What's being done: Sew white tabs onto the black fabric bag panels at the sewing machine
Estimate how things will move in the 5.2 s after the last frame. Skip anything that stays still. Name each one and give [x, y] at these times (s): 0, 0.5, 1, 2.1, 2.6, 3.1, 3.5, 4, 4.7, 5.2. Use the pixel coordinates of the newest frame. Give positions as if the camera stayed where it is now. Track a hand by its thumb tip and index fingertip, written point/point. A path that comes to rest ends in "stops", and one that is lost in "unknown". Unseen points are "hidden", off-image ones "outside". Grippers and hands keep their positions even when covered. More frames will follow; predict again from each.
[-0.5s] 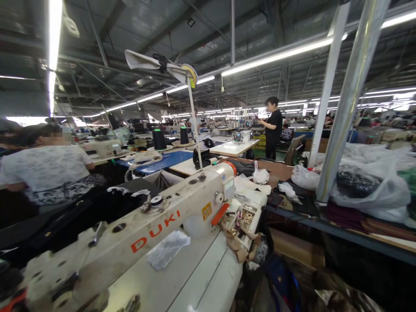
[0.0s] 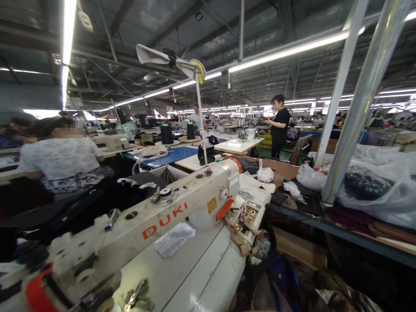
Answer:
white fabric tab: hidden hidden hidden hidden hidden [176, 239] outside outside outside outside

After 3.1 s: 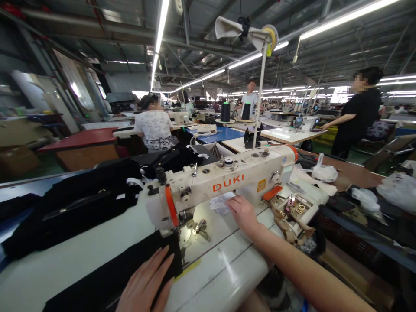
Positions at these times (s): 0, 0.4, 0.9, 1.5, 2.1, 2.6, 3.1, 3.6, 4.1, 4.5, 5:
black fabric bag panel: [120, 284] outside outside outside outside outside outside outside outside outside [103, 309]
white fabric tab: [226, 198] [200, 246] [182, 289] [176, 255] [178, 254] [179, 254] [179, 253] [179, 253] [180, 253] [180, 253] [182, 243]
left hand: [169, 290]/[173, 257] [180, 294]/[187, 263] outside/[175, 301] [163, 263]/[170, 262] [165, 265]/[175, 262] [165, 264]/[177, 258] [165, 264]/[177, 258] [165, 265]/[177, 258] [168, 269]/[178, 258] [175, 277]/[179, 253] [177, 263]/[181, 245]
right hand: [227, 205]/[224, 206] [205, 247]/[203, 255] [182, 291]/[181, 299] [178, 290]/[173, 281] [179, 291]/[175, 281] [180, 289]/[175, 280] [180, 288]/[174, 281] [180, 289]/[174, 281] [184, 261]/[184, 260] [185, 257]/[184, 258] [185, 249]/[185, 250]

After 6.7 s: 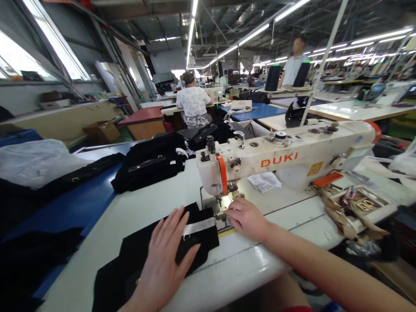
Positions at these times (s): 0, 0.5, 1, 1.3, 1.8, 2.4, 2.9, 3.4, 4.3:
black fabric bag panel: [151, 258] [122, 215] [147, 167] stops
black fabric bag panel: hidden hidden hidden outside outside [108, 273] [171, 234] [167, 252] [173, 235]
white fabric tab: [200, 226] [189, 185] [180, 151] stops
left hand: [194, 248]/[191, 217] [104, 215]/[110, 205] unknown
right hand: [229, 217]/[226, 220] [231, 225]/[225, 230] [231, 221]/[228, 228] [232, 227]/[225, 231] [232, 229]/[226, 232] [231, 224]/[229, 231] [230, 223]/[230, 227] [235, 223]/[229, 225] [273, 184]/[270, 186]

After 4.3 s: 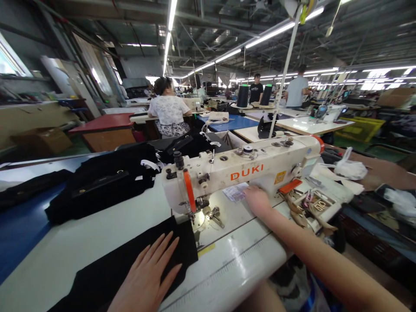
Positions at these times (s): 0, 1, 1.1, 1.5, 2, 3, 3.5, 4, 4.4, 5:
black fabric bag panel: [130, 273] [132, 270] [132, 270] [116, 298] [116, 298] [116, 294] [117, 292] stops
white fabric tab: hidden [244, 191] [244, 189] [206, 239] [190, 254] [190, 237] stops
left hand: [178, 268]/[178, 239] [177, 267]/[178, 239] [176, 267]/[178, 238] [194, 275]/[202, 247] [183, 268]/[191, 260] [182, 246]/[193, 244] [183, 247]/[194, 242] [183, 247]/[193, 241] [183, 247]/[193, 242] [189, 254]/[194, 240]
right hand: [247, 195]/[245, 197] [246, 195]/[243, 195] [246, 192]/[243, 193] [208, 248]/[210, 252] [191, 253]/[193, 258] [195, 272]/[192, 266] [196, 269]/[192, 265] [196, 268]/[191, 265] [196, 269]/[192, 266] [198, 245]/[197, 244]

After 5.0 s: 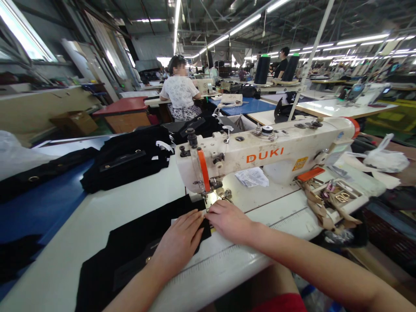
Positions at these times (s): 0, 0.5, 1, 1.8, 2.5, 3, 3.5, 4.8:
black fabric bag panel: [141, 251] [148, 238] [149, 233] [149, 233] [136, 247] [112, 274] [118, 163] [120, 166]
white fabric tab: [202, 213] [204, 205] [204, 203] [204, 203] [194, 210] [165, 243] [147, 148] [144, 148]
left hand: [202, 229]/[206, 217] [205, 218]/[207, 207] [206, 216]/[208, 205] [205, 215]/[208, 204] [196, 227]/[200, 212] [109, 296]/[131, 265] [138, 174]/[133, 163] unknown
right hand: [209, 221]/[208, 221] [211, 210]/[211, 211] [211, 209]/[211, 209] [211, 209]/[211, 210] [213, 210]/[212, 212] [213, 221]/[209, 224] [215, 217]/[212, 224] [215, 226]/[209, 229]

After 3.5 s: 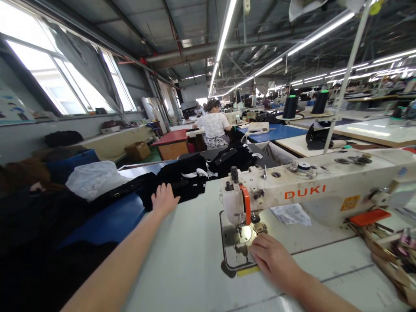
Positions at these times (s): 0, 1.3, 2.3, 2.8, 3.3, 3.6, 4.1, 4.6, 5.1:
black fabric bag panel: hidden outside [185, 268] [193, 258] [194, 260] [194, 262] [193, 262] [192, 264] [191, 271]
white fabric tab: hidden hidden hidden hidden hidden hidden [291, 207] [291, 204] [256, 262]
left hand: [189, 198]/[186, 188] outside [226, 270]/[229, 247] [230, 270]/[234, 244] [233, 273]/[236, 248] [233, 277]/[236, 253] [232, 282]/[235, 257] [233, 286]/[237, 263] [248, 298]/[255, 274]
right hand: [253, 251]/[250, 259] [254, 262]/[247, 264] [267, 242]/[262, 244] [304, 217]/[302, 221] [305, 214]/[300, 215] [304, 213]/[295, 210] [300, 213]/[293, 204] [297, 205]/[291, 206] [261, 265]/[264, 270]

